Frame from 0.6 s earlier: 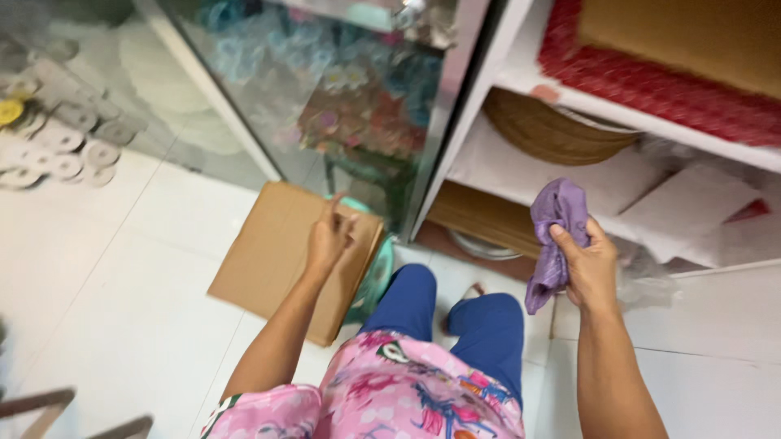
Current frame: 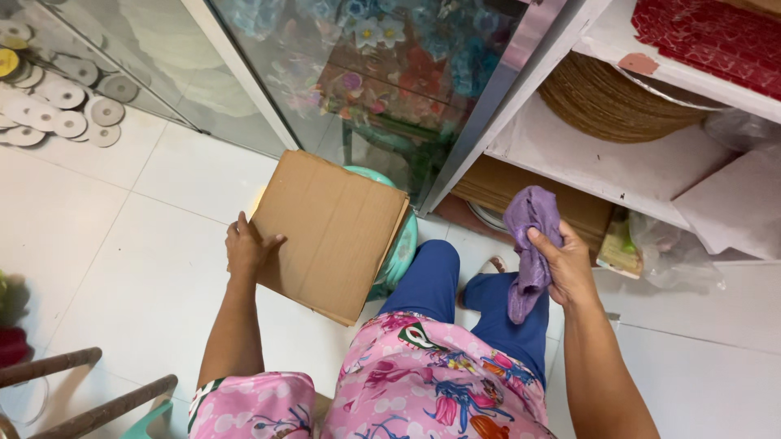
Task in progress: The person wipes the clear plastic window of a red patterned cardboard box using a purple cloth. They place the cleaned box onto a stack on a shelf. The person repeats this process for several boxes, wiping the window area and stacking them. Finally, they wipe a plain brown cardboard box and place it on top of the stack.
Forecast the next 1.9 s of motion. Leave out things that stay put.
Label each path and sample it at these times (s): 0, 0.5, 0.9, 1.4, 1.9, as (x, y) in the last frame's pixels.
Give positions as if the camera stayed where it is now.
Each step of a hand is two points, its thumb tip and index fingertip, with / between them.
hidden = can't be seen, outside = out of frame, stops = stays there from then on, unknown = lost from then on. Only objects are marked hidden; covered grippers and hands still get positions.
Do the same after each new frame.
purple cloth: (531, 244) (540, 255) (523, 265) (522, 263) (535, 244)
flat brown cardboard box: (326, 234) (324, 234) (318, 237) (332, 242) (404, 234)
left hand: (287, 238)/(240, 211) (283, 244)/(248, 231) (282, 250)/(242, 241) (283, 241)/(283, 228) (349, 246)/(347, 223)
right hand: (526, 229)/(535, 215) (537, 239)/(547, 225) (520, 249)/(530, 235) (521, 248)/(524, 235) (564, 224)/(543, 207)

